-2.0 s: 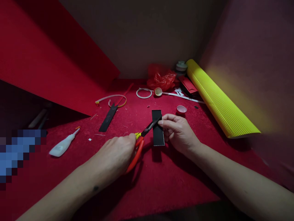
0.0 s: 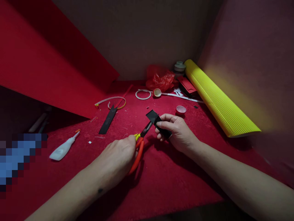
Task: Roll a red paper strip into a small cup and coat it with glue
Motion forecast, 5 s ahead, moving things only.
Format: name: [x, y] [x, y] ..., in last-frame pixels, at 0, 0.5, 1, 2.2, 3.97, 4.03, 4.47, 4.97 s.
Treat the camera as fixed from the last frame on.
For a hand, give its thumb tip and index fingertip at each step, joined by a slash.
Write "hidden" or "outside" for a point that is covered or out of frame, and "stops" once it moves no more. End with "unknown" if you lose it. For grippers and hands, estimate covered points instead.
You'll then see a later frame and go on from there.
red and yellow scissors: [140, 138] [140, 138] [140, 138] [118, 121] [117, 134] stops
black paper strip: [158, 124] [157, 125] [158, 125] [136, 105] [134, 109] stops
black and purple glue tube: hidden hidden hidden [31, 170] [106, 134] [107, 135] [91, 116] [76, 120]
small red paper cup: [181, 110] [181, 110] [181, 110] [181, 110] hidden hidden [172, 112] [163, 122]
left hand: [134, 149]/[133, 152] [135, 151]/[134, 153] [133, 153]/[133, 152] [118, 129]/[117, 128] [100, 139]/[103, 127] [99, 141]/[103, 128] [75, 129]/[74, 120] [66, 120]/[75, 114]
right hand: [157, 124]/[159, 123] [155, 125]/[160, 125] [156, 125]/[160, 125] [138, 106]/[135, 100] unknown

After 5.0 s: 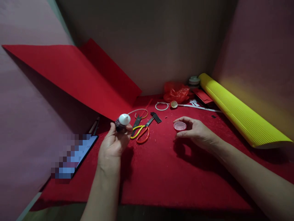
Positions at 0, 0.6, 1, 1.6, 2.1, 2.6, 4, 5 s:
black and purple glue tube: [122, 124] [127, 133] [134, 119] [138, 116] [144, 117] [146, 118] [147, 120] [148, 121]
small red paper cup: [180, 126] [172, 136] [163, 134] [163, 137] [165, 137] [165, 137] stops
left hand: [116, 124]/[122, 120] [118, 122]/[124, 120] [130, 110]/[134, 108] [140, 113]/[140, 110] [153, 120]/[150, 115] [155, 121]/[153, 117] [158, 126]/[157, 121] [159, 126]/[158, 124]
right hand: [176, 135]/[175, 124] [169, 147]/[166, 132] [162, 145]/[159, 132] [161, 147]/[158, 134] [162, 147]/[161, 135] [161, 147]/[161, 135] [162, 149]/[161, 137] [161, 150]/[161, 138]

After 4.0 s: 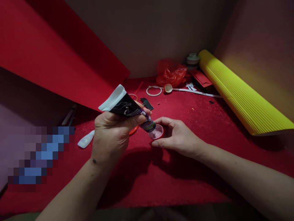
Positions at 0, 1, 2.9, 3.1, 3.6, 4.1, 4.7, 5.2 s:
black and purple glue tube: [128, 109] [128, 110] [129, 113] [125, 114] [128, 117] [132, 117] [133, 118] [125, 116]
left hand: [146, 116]/[144, 110] [148, 117]/[146, 114] [149, 119]/[150, 118] [148, 118]/[148, 117] [151, 121]/[153, 121] [154, 123]/[154, 121] [153, 125]/[153, 123] [149, 122]/[149, 121]

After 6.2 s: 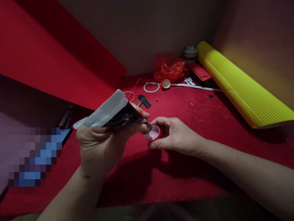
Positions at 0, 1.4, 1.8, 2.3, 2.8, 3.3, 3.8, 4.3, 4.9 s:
black and purple glue tube: [119, 115] [113, 114] [122, 111] [113, 116] [116, 116] [121, 120] [123, 120] [120, 119] [119, 119]
small red paper cup: [153, 133] [153, 135] [154, 137] [154, 140] stops
left hand: [147, 120]/[148, 118] [146, 120]/[145, 116] [147, 123]/[146, 115] [147, 124]/[144, 116] [152, 128]/[147, 117] [154, 131]/[149, 120] [152, 133]/[148, 120] stops
right hand: [149, 148]/[149, 133] [149, 152]/[149, 134] [153, 156]/[148, 138] [156, 159]/[148, 142] [159, 160]/[149, 142] [158, 161]/[151, 143] stops

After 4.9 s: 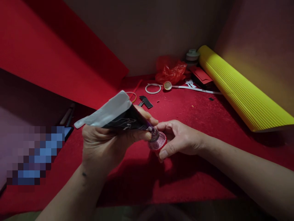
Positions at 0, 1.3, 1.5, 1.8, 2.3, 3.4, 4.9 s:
black and purple glue tube: [124, 118] [104, 105] [109, 108] [113, 108] [118, 113] [111, 116] [103, 114]
small red paper cup: [157, 141] [157, 137] [157, 135] [157, 137] [157, 139] stops
left hand: [155, 131]/[152, 118] [136, 114]/[131, 105] [138, 118]/[135, 112] [146, 122]/[140, 115] [150, 126]/[144, 115] [155, 128]/[146, 115] [149, 123]/[140, 110]
right hand: [160, 162]/[151, 143] [166, 150]/[154, 133] [166, 142]/[152, 131] [167, 142]/[152, 130] [168, 145]/[153, 132] [170, 147]/[153, 132] [169, 143]/[154, 134]

